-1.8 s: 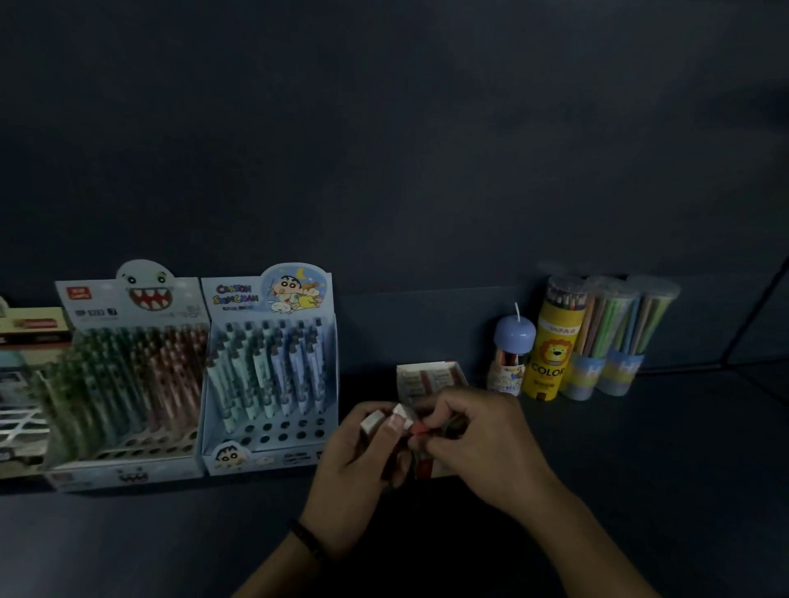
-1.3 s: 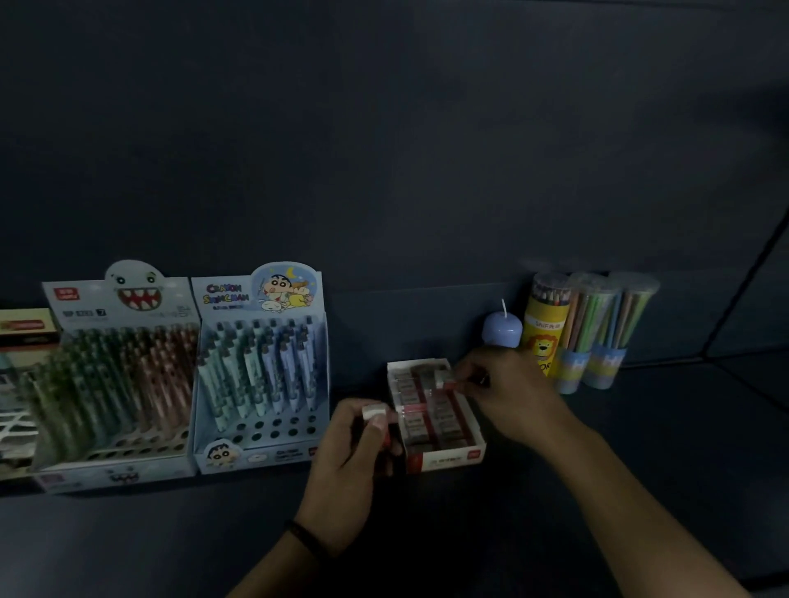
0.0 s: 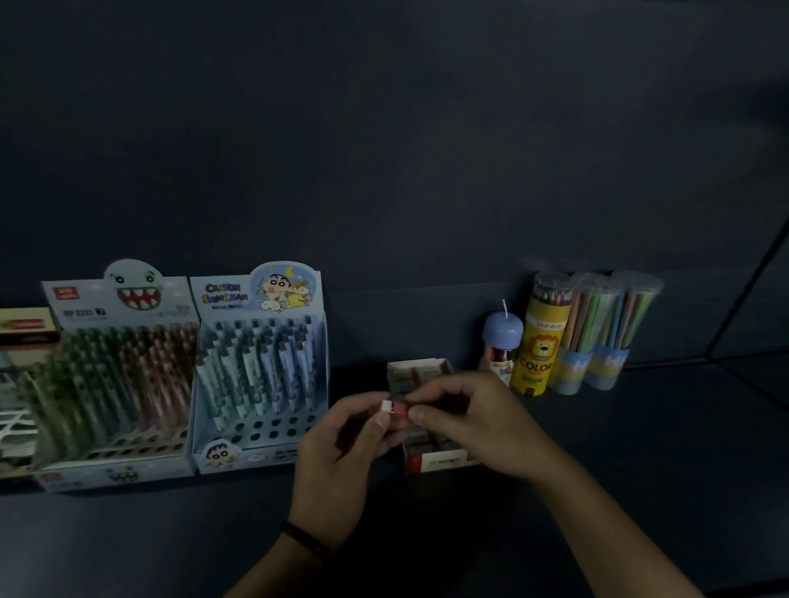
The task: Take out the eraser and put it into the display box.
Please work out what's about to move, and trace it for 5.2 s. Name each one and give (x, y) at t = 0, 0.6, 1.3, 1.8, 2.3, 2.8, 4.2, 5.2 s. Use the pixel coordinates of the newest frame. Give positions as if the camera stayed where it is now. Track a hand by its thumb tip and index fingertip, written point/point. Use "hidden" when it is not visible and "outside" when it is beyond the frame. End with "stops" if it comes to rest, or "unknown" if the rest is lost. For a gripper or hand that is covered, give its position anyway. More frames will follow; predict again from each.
red and white eraser: (394, 412) (418, 423) hidden hidden hidden hidden hidden hidden
left hand: (381, 417)/(389, 402) (420, 461)/(419, 448) (423, 471)/(421, 449) outside unknown
right hand: (418, 407)/(406, 400) (426, 418)/(422, 412) (460, 417)/(449, 413) outside unknown

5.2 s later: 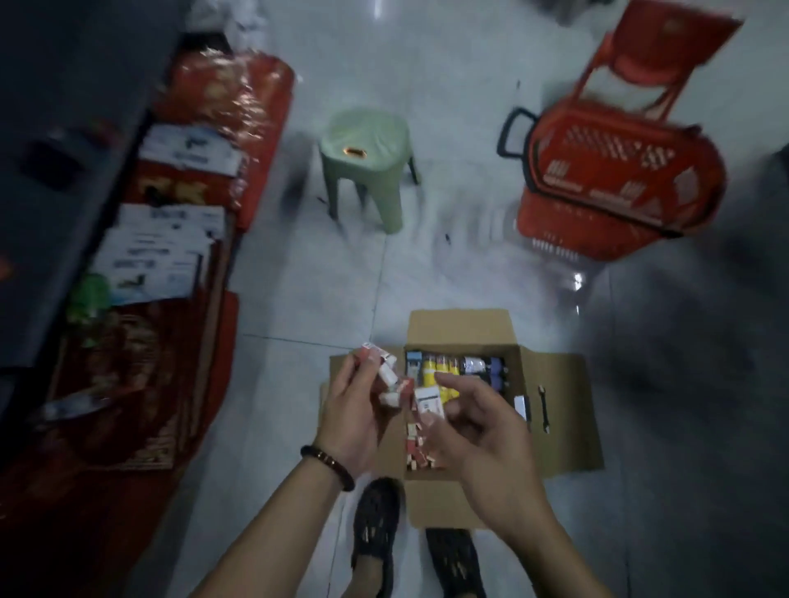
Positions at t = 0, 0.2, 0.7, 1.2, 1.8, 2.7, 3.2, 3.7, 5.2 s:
red and white eraser: (429, 403) (329, 400) hidden hidden hidden hidden hidden hidden hidden
red and white eraser: (376, 356) (210, 380) hidden hidden hidden hidden hidden hidden hidden
red and white eraser: (387, 374) (200, 417) hidden hidden hidden hidden hidden hidden hidden
red and white eraser: (396, 395) (236, 458) hidden hidden hidden hidden hidden hidden hidden
left hand: (377, 355)/(385, 367) (218, 366)/(225, 373) unknown
right hand: (427, 423)/(432, 389) (329, 427)/(310, 366) unknown

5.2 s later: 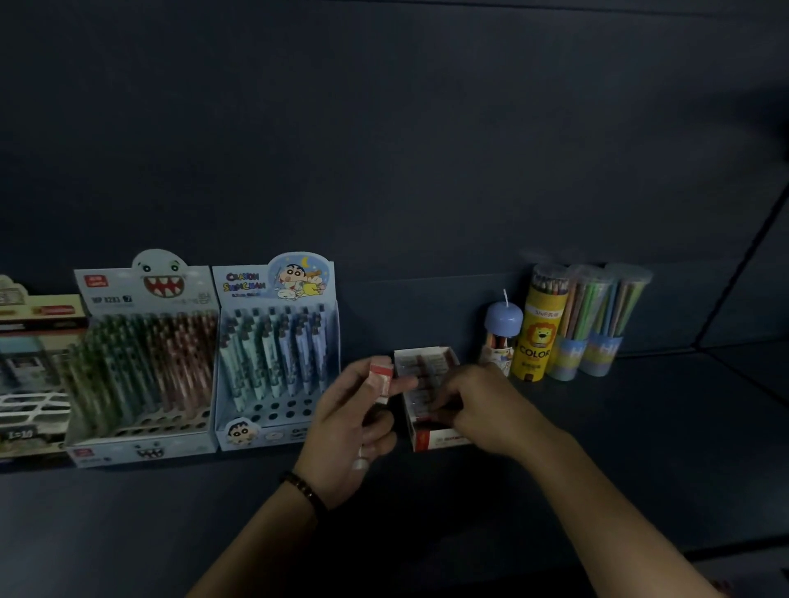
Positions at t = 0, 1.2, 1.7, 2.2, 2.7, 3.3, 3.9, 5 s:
red and white eraser: (380, 380) (454, 400) hidden hidden hidden hidden hidden hidden
red and white eraser: (360, 460) hidden (390, 404) (401, 391) (399, 379) (420, 390) (424, 420) hidden
left hand: (377, 378)/(392, 373) (377, 377)/(396, 405) (393, 412)/(397, 377) (395, 401)/(381, 355) (398, 397)/(384, 356) (410, 409)/(405, 381) (430, 446)/(419, 419) outside
right hand: (434, 415)/(429, 412) (466, 404)/(468, 401) (464, 410)/(460, 406) (452, 393)/(448, 392) (433, 387)/(430, 368) (434, 397)/(433, 383) (437, 420)/(435, 414) outside

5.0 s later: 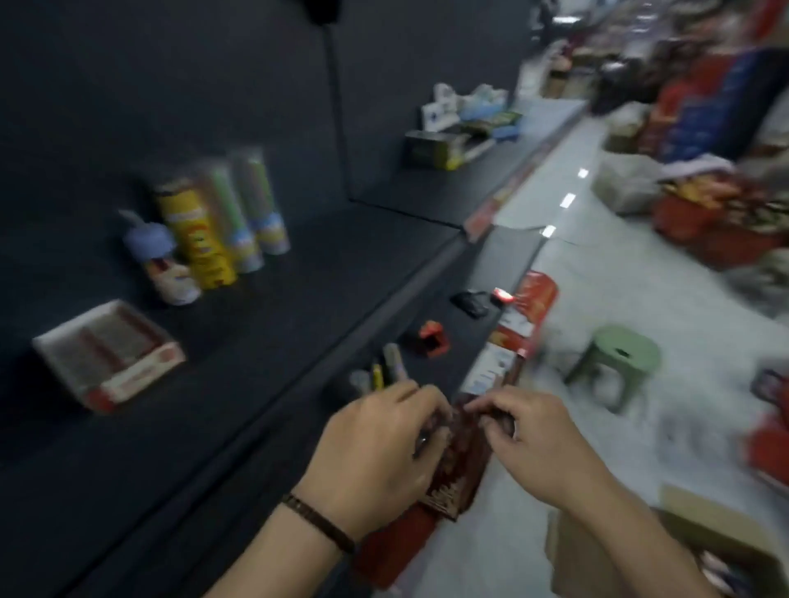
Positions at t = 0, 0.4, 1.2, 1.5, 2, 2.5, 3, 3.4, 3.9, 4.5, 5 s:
red and white eraser: hidden hidden hidden hidden hidden hidden outside (781, 541) outside (583, 507) (211, 537)
red and white eraser: hidden hidden hidden hidden hidden hidden hidden (788, 556) outside (560, 570) outside
red and white eraser: hidden hidden hidden hidden hidden hidden hidden hidden hidden (561, 545) (133, 592)
left hand: (446, 428)/(445, 416) outside outside outside outside outside outside outside/(788, 546) outside (551, 492)/(576, 512) (193, 563)/(213, 543)
right hand: (484, 422)/(464, 414) outside outside outside outside outside outside outside outside (588, 483)/(590, 481) (248, 542)/(237, 524)

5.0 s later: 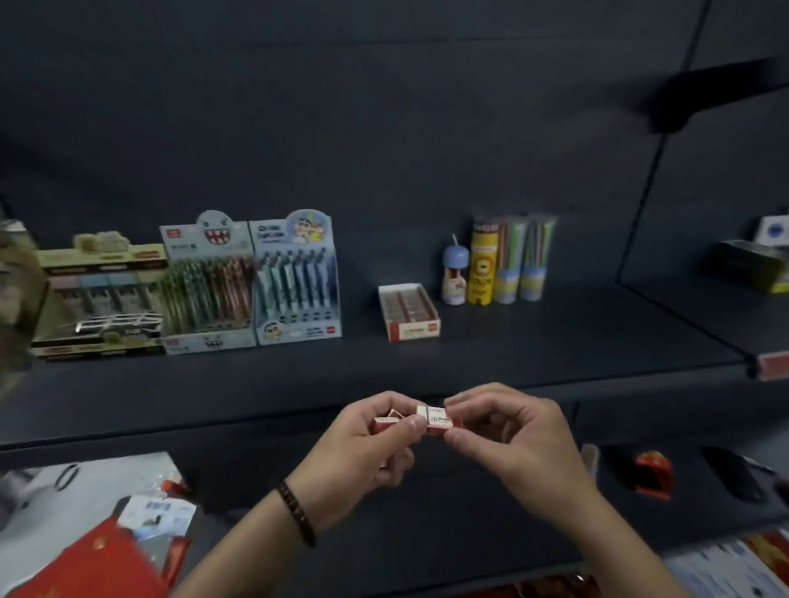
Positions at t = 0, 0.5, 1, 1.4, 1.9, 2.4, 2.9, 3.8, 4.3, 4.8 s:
red and white eraser: (435, 419) (433, 304) (422, 314) hidden hidden hidden hidden hidden hidden hidden
red and white eraser: (388, 423) (374, 323) (382, 303) (383, 307) (387, 297) (381, 295) (392, 286) hidden hidden hidden
red and white eraser: (396, 414) (366, 324) (370, 306) (369, 310) (370, 303) (362, 303) (368, 304) (382, 299) (399, 283) hidden
left hand: (423, 423)/(432, 426) (378, 333)/(388, 313) (388, 306)/(390, 300) (380, 316)/(385, 293) (379, 303)/(385, 291) (375, 297)/(382, 298) (364, 308)/(375, 296) (373, 305)/(373, 296) (386, 310)/(380, 293) (396, 328)/(400, 322)
right hand: (449, 438)/(451, 422) (446, 310)/(441, 302) (428, 312)/(422, 312) (429, 317)/(421, 321) (391, 299)/(386, 283) (390, 306)/(386, 290) (400, 282)/(397, 286) (401, 295)/(389, 278) (409, 287)/(403, 281) (422, 284)/(416, 294)

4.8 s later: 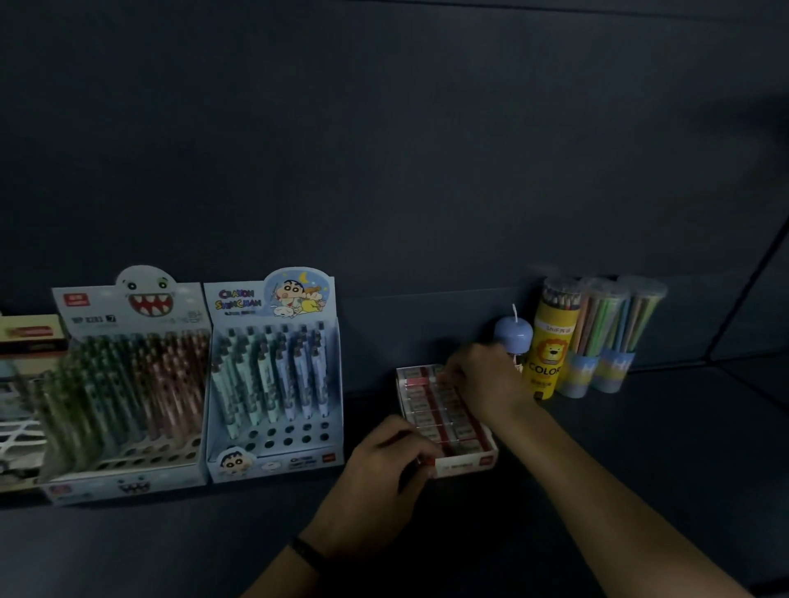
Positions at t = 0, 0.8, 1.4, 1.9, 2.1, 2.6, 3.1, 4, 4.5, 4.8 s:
left hand: (434, 464)/(441, 456) (427, 467)/(420, 456) outside unknown
right hand: (460, 369)/(450, 383) (479, 397)/(465, 394) outside unknown

